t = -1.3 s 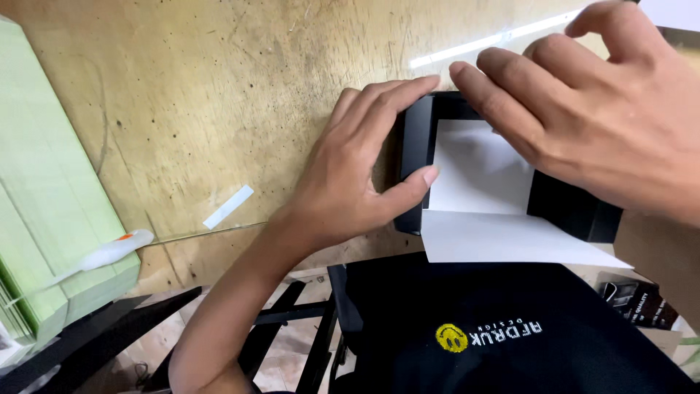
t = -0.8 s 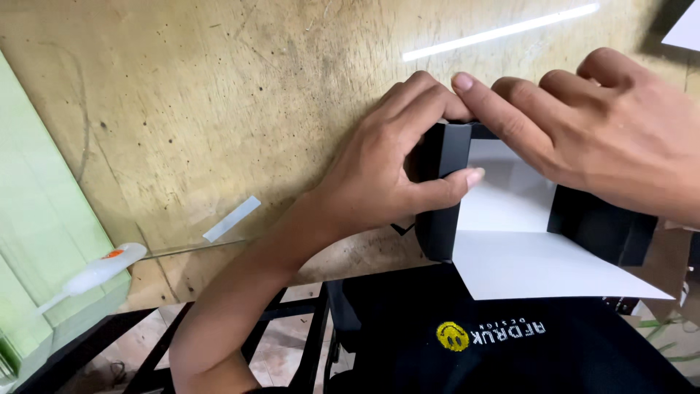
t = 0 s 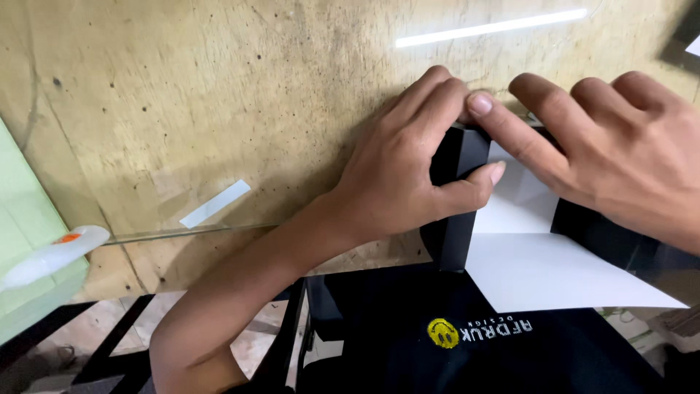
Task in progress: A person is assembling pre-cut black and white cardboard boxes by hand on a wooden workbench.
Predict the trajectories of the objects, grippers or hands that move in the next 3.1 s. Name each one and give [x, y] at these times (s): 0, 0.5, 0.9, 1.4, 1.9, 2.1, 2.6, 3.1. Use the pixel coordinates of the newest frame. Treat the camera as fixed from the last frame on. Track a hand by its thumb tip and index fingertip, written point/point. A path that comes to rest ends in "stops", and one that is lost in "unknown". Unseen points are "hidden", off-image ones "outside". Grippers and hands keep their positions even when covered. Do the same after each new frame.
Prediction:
black and white cardboard box: [536, 210] [553, 136] [511, 98] [527, 146] [510, 132] [502, 135] [492, 163] [489, 165]
left hand: [495, 170]/[470, 128] [439, 161]/[436, 127] [507, 246]/[495, 234] [472, 174]/[458, 167] [469, 166]/[441, 186] [478, 177]/[458, 177] [486, 208]/[470, 237] [502, 233]/[474, 233]
right hand: [552, 109]/[478, 91] [608, 319]/[590, 277] [572, 252]/[530, 216] [515, 266]/[516, 264] [506, 272]/[509, 204] [493, 283]/[503, 194] [494, 273]/[517, 224] [488, 274]/[502, 215]

